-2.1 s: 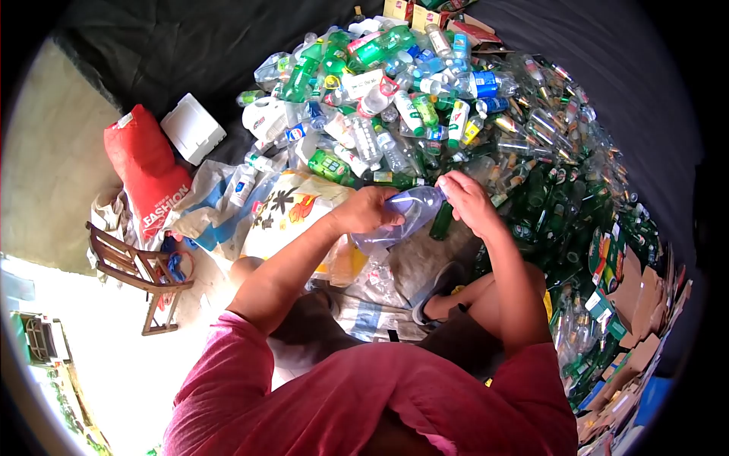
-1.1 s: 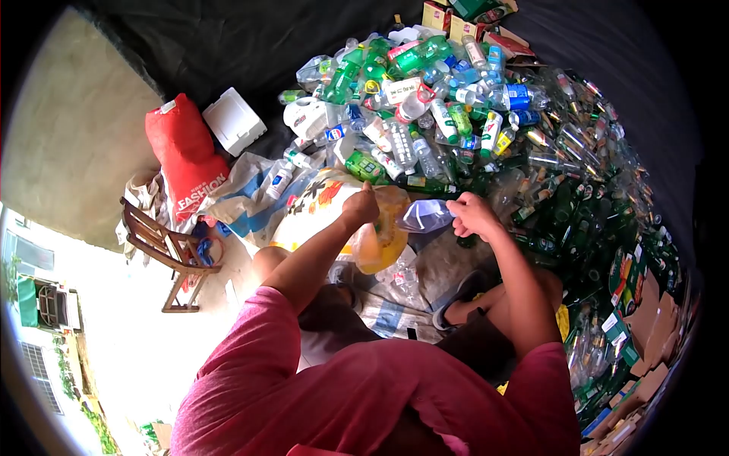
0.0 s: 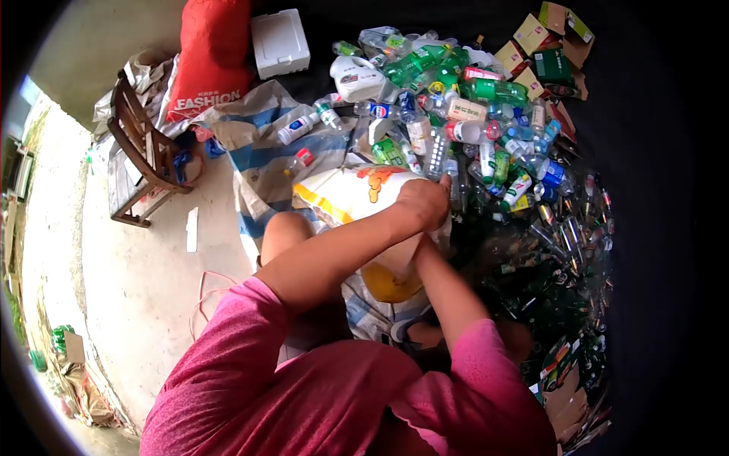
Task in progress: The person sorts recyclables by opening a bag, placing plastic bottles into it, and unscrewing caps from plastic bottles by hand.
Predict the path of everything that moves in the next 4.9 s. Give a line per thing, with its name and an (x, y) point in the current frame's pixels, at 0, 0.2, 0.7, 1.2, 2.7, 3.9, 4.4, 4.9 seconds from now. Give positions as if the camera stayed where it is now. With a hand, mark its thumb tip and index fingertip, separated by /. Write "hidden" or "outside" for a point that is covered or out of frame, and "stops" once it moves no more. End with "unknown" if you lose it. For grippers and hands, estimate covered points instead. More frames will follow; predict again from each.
white and yellow rice bag: (367, 205) (364, 189) (363, 179) (372, 177) (395, 199) (433, 216) (411, 175) (396, 159)
clear bottle with red cap and red label: (469, 131) (469, 131) (469, 131) (468, 132) (449, 199) hidden hidden hidden
left hand: (439, 202)/(440, 179) (423, 160)/(417, 156) (389, 122)/(382, 121) (405, 150)/(402, 137) (390, 158)/(410, 132) (442, 142)/(438, 131) (398, 76)/(387, 76) (365, 54)/(357, 48)
right hand: (398, 205)/(389, 202) (378, 194)/(368, 190) (479, 176)/(477, 173) (485, 133)/(497, 128) (521, 224)/(526, 225) (439, 213)/(433, 209) (491, 232)/(491, 225) (478, 238)/(478, 227)

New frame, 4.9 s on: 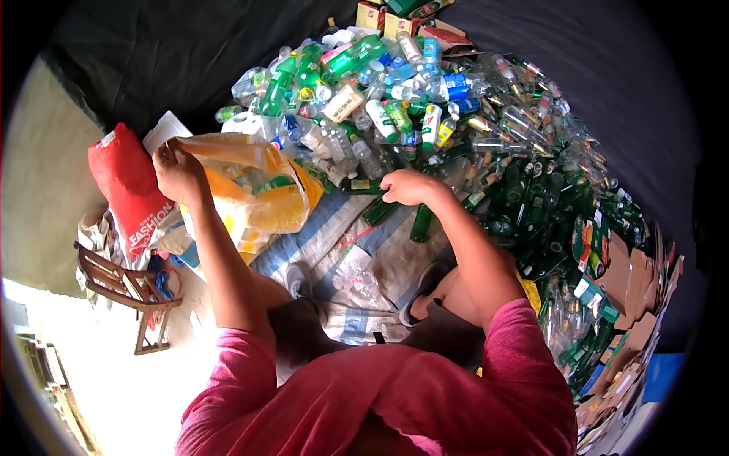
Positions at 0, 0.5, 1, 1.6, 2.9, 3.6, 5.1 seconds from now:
white and yellow rice bag: (248, 194) (261, 214) (271, 234) (274, 235) (269, 227) stops
clear bottle with pale blue label and yellow cap: (366, 157) (366, 157) (366, 157) (366, 159) (418, 184) (425, 169) (423, 187)
left hand: (174, 146)/(169, 144) (255, 164)/(244, 163) (284, 187)/(277, 182) (322, 217)/(304, 206) (404, 208)/(399, 174) (411, 193)/(410, 154) (409, 217)/(406, 181)
right hand: (386, 200)/(385, 189) (403, 175)/(411, 176) (383, 180)/(391, 177) (365, 175)/(374, 179) (440, 151)/(445, 170) (474, 135)/(452, 146) (449, 145)/(449, 156)

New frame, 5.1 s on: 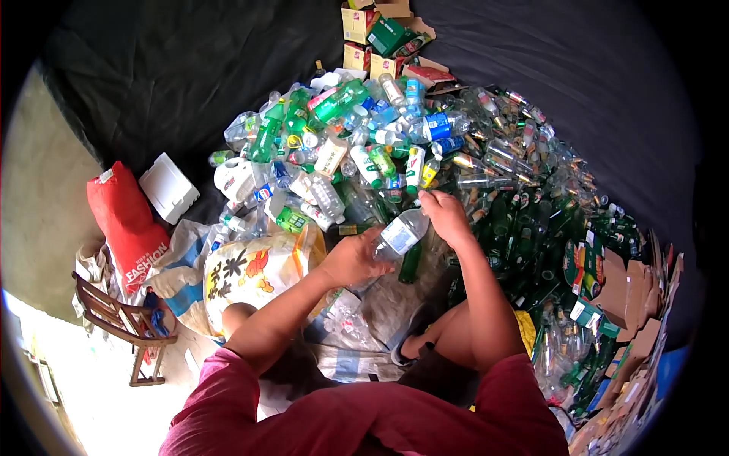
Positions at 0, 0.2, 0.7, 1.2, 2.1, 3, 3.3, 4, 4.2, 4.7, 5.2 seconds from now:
clear bottle with pale blue label and yellow cap: (399, 236) (393, 243) (357, 240) (351, 245) (365, 244) (369, 244) (369, 243) (376, 247) (375, 246) (367, 241) (365, 245)
left hand: (387, 266)/(383, 231) (383, 262)/(394, 259) (357, 259)/(344, 243) (345, 252)/(339, 247) (364, 257)/(362, 245) (364, 260)/(357, 239) (367, 264)/(365, 250) (370, 258)/(374, 255) (373, 262)/(372, 251) (359, 262)/(354, 236) (362, 261)/(365, 244)
right hand: (423, 193)/(425, 203) (422, 188)/(417, 197) (426, 195)/(434, 205) (409, 220)/(422, 225) (409, 214)/(402, 205) (401, 204)/(404, 219) (405, 201)/(399, 209) (422, 190)/(412, 193) (417, 197)/(409, 201) (401, 202)/(407, 214) (409, 202)/(401, 207)

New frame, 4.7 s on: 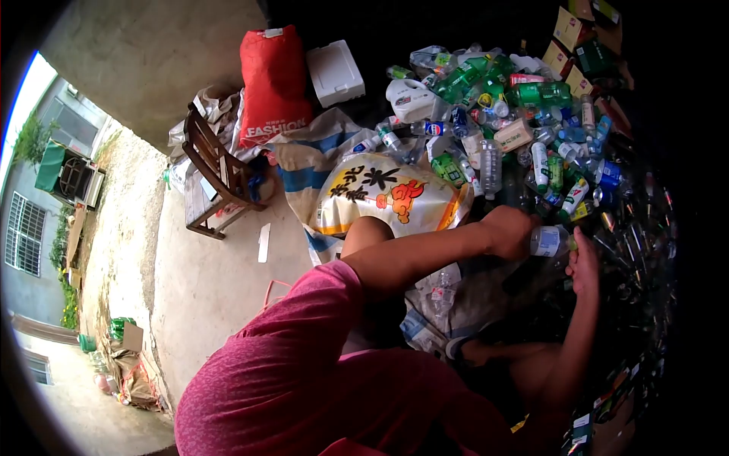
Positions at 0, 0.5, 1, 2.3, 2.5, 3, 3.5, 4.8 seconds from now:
white and yellow rice bag: (391, 196) (391, 196) (391, 196) (415, 203) (420, 205) (407, 218) (398, 224) (412, 217)
clear bottle with pale blue label and yellow cap: (535, 241) (534, 243) (534, 239) (515, 228) (495, 217) hidden hidden hidden
left hand: (525, 255)/(532, 229) (531, 257)/(534, 243) (526, 256)/(532, 231) (445, 159)/(442, 152) (451, 173)/(456, 159) (430, 211)/(451, 184) (432, 201)/(449, 185) (419, 179)/(437, 170)
right hand: (578, 227)/(574, 240) (585, 233)/(575, 231) (579, 230)/(573, 232) (542, 223)/(543, 233) (513, 214)/(516, 220) (450, 218)/(454, 211) (424, 205)/(419, 194) (437, 296)/(452, 296)

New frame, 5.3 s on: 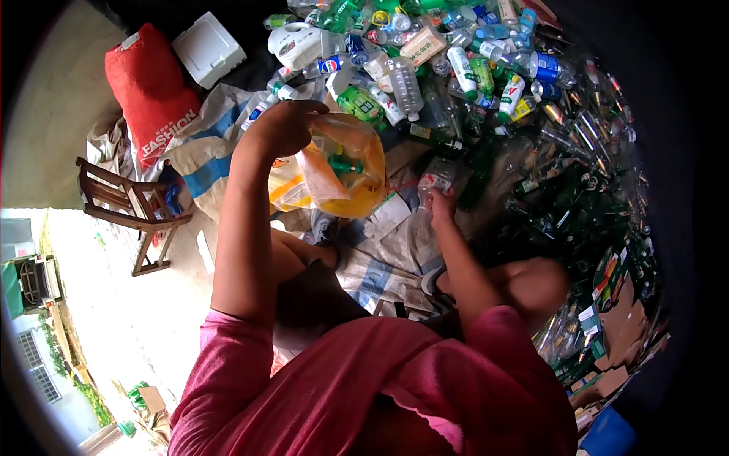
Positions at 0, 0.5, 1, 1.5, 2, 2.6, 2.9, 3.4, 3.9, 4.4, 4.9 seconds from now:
white and yellow rice bag: (325, 165) (360, 126) (352, 173) (360, 170) (365, 175) (364, 174) (337, 162) (324, 168) (332, 163) (357, 164) (362, 147)
crumpled clear bottle with red and white label: (436, 182) (507, 112) (466, 189) (425, 178) hidden hidden hidden hidden hidden hidden hidden
left hand: (304, 131)/(323, 113) (323, 81)/(337, 53) (372, 164)/(368, 140) (387, 147)/(401, 126) (372, 158)/(403, 131) (375, 158)/(404, 124) (380, 150)/(395, 120) (407, 166)/(419, 138) (415, 127)/(405, 114) (389, 90)/(383, 87) (281, 108)/(273, 105)
right hand: (432, 186)/(437, 183) (514, 125)/(514, 108) (479, 184)/(470, 167) (433, 176)/(433, 168) (415, 149)/(417, 153) (361, 145)/(372, 128) (364, 150)/(360, 126) (381, 139)/(377, 124) (419, 155)/(417, 151) (448, 174)/(444, 169) (490, 151)/(488, 138)

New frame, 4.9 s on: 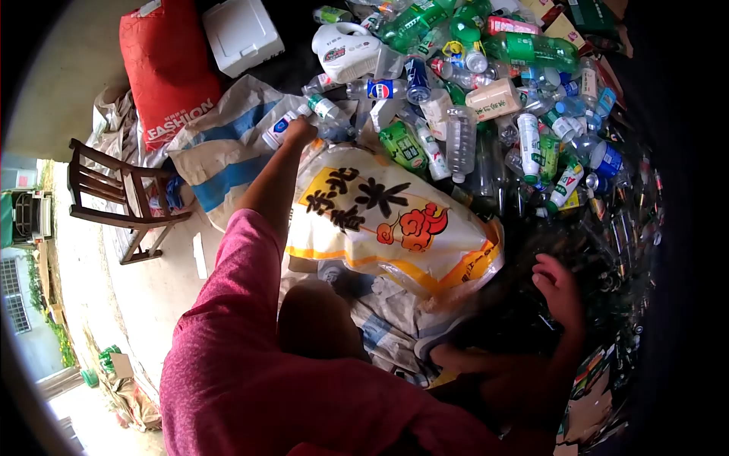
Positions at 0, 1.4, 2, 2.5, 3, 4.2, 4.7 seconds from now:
clear bottle with green and white label: (328, 111) (328, 111) (322, 101) (472, 199) (481, 213) stops
clear Pepsi bottle with blue label: (380, 89) (380, 89) (380, 89) (380, 89) (383, 92) (581, 309) (554, 277)
left hand: (312, 128)/(304, 119) (400, 124)/(396, 120) (348, 106)/(331, 95) (458, 203)/(468, 186) (368, 100)/(368, 84) (551, 336)/(589, 277) (563, 251)/(528, 250)
right hand: (536, 278)/(539, 257) (526, 264)/(528, 243) (526, 259)/(527, 239) (523, 259)/(524, 240) (531, 256)/(533, 237) (625, 298)/(602, 302) (610, 278)/(588, 273)

